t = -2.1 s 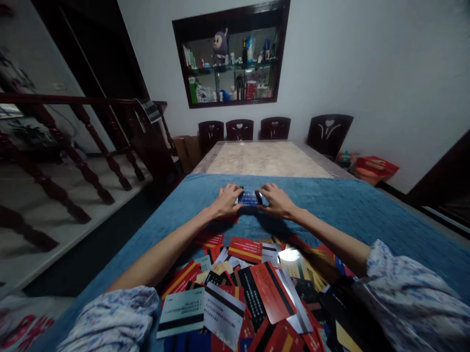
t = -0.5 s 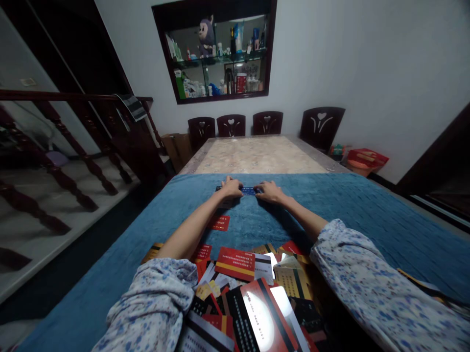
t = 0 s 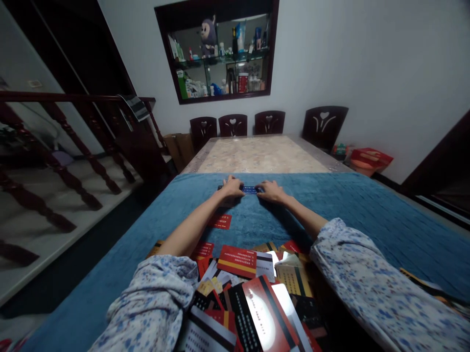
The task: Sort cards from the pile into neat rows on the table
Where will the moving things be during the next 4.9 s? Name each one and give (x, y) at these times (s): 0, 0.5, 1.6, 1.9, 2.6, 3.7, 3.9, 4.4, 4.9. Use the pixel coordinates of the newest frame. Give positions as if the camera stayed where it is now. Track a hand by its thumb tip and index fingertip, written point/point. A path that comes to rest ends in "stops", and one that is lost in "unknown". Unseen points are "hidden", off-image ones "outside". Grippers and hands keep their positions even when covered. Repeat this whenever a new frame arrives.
red card with white text: (205, 250) (205, 250) (200, 249) (199, 248) (202, 246) (202, 240) (205, 239) stops
left hand: (243, 196)/(244, 191) (237, 194)/(241, 188) (203, 241)/(214, 232) (194, 255)/(201, 250) (190, 259)/(202, 254) (191, 251)/(201, 245) (192, 249)/(202, 248) (182, 246)/(199, 239) (186, 244)/(198, 241)
right hand: (258, 194)/(254, 188) (256, 193)/(255, 185) (210, 238)/(205, 233) (204, 253)/(202, 247) (206, 252)/(206, 248) (205, 253)/(204, 244) (210, 244)/(206, 242) (215, 242)/(211, 241) (217, 242)/(215, 244)

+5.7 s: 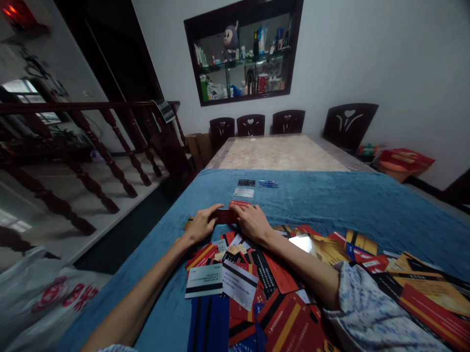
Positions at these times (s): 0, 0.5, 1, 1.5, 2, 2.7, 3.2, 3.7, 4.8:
red card with white text: (225, 216) (231, 200) (258, 188) (268, 190) (269, 191) (269, 192) (269, 193) (269, 193) (266, 197)
left hand: (216, 219)/(225, 208) (221, 205)/(224, 195) (243, 198)/(253, 182) (257, 199)/(260, 187) (259, 199)/(262, 192) (259, 199)/(262, 195) (258, 198)/(261, 196) (258, 198)/(260, 197) (222, 200)/(228, 193)
right hand: (239, 218)/(229, 208) (241, 204)/(236, 194) (264, 199)/(264, 184) (273, 200)/(274, 187) (273, 200)/(275, 191) (273, 200)/(275, 194) (272, 199)/(275, 196) (272, 199)/(274, 195) (260, 193)/(257, 191)

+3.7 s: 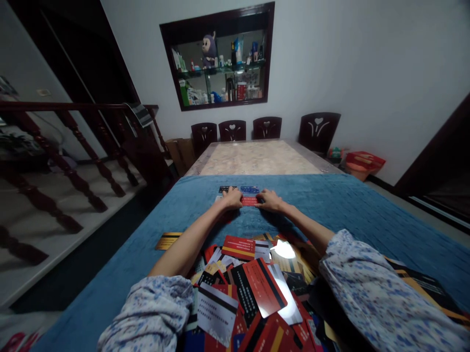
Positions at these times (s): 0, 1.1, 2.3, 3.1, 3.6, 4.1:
red card with white text: (250, 201) (243, 209) stops
gold card with black stripe: (168, 241) (168, 241) (179, 242) (184, 235) (185, 237) (186, 229)
left hand: (240, 206)/(242, 204) (201, 212)/(207, 203) (170, 250)/(180, 239) (177, 239)/(176, 250) (176, 238)/(182, 237) (181, 238)/(183, 233)
right hand: (254, 206)/(256, 201) (242, 201)/(238, 199) (190, 250)/(189, 239) (195, 238)/(194, 238) stops

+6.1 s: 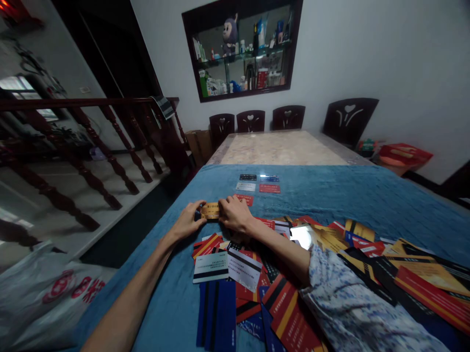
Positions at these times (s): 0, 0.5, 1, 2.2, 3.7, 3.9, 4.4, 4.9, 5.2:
gold card with black stripe: (211, 210) (222, 198) (258, 196) (269, 203) stops
left hand: (204, 219)/(207, 204) (215, 208)/(218, 194) (249, 204)/(252, 194) (258, 210)/(260, 203) (259, 208)/(260, 202) (256, 203)/(261, 197) (241, 212)/(249, 204) (246, 230)/(253, 222) (247, 231)/(253, 225)
right hand: (222, 218)/(221, 207) (233, 206)/(233, 196) (266, 204)/(267, 196) (275, 209)/(277, 205) (273, 209)/(276, 205) (273, 207)/(274, 197) (272, 207)/(269, 201) (263, 237)/(268, 230) (263, 238)/(267, 231)

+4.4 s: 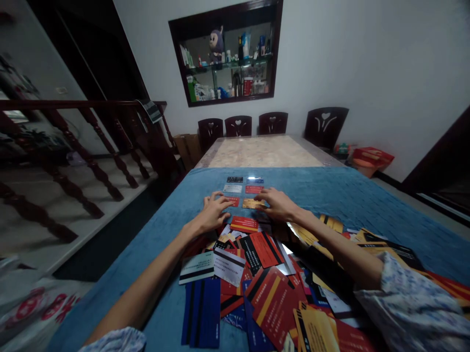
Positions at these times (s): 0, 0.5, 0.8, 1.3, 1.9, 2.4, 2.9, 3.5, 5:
red card with yellow stripe: (245, 225) (241, 225) (241, 226) (241, 226) (241, 218) (242, 217) (242, 214) (243, 213) (252, 200)
left hand: (228, 214)/(235, 206) (232, 230)/(239, 223) (233, 232)/(239, 225) (232, 228)/(237, 230) (227, 218)/(234, 217) (228, 219)/(234, 218) (227, 216)/(233, 212) (228, 214)/(235, 209) (240, 207)/(247, 192)
right hand: (256, 208)/(253, 203) (248, 236)/(252, 230) (247, 237)/(252, 231) (245, 235)/(246, 228) (255, 220)/(249, 222) (255, 219)/(250, 217) (258, 219)/(245, 207) (258, 216)/(247, 207) (264, 207)/(258, 197)

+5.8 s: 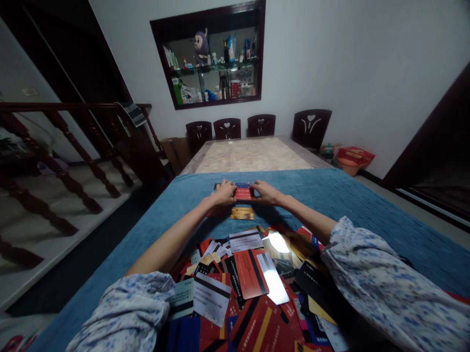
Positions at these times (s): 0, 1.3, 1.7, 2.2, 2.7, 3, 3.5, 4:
white card with black stripe: (246, 241) (246, 241) (246, 241) (246, 241) (246, 241) (246, 239) (243, 229) (241, 223)
left hand: (234, 201)/(237, 193) (236, 201)/(238, 196) (232, 207)/(238, 202) (236, 238)/(242, 236) (236, 246)/(239, 248) (237, 245)/(241, 245) (234, 230)/(239, 235) (229, 222)/(235, 222)
right hand: (252, 199)/(251, 194) (252, 200)/(251, 199) (253, 199)/(249, 195) (256, 227)/(250, 226) (261, 247)/(249, 237) (257, 245)/(249, 239) (251, 234)/(251, 236) (255, 231)/(252, 232)

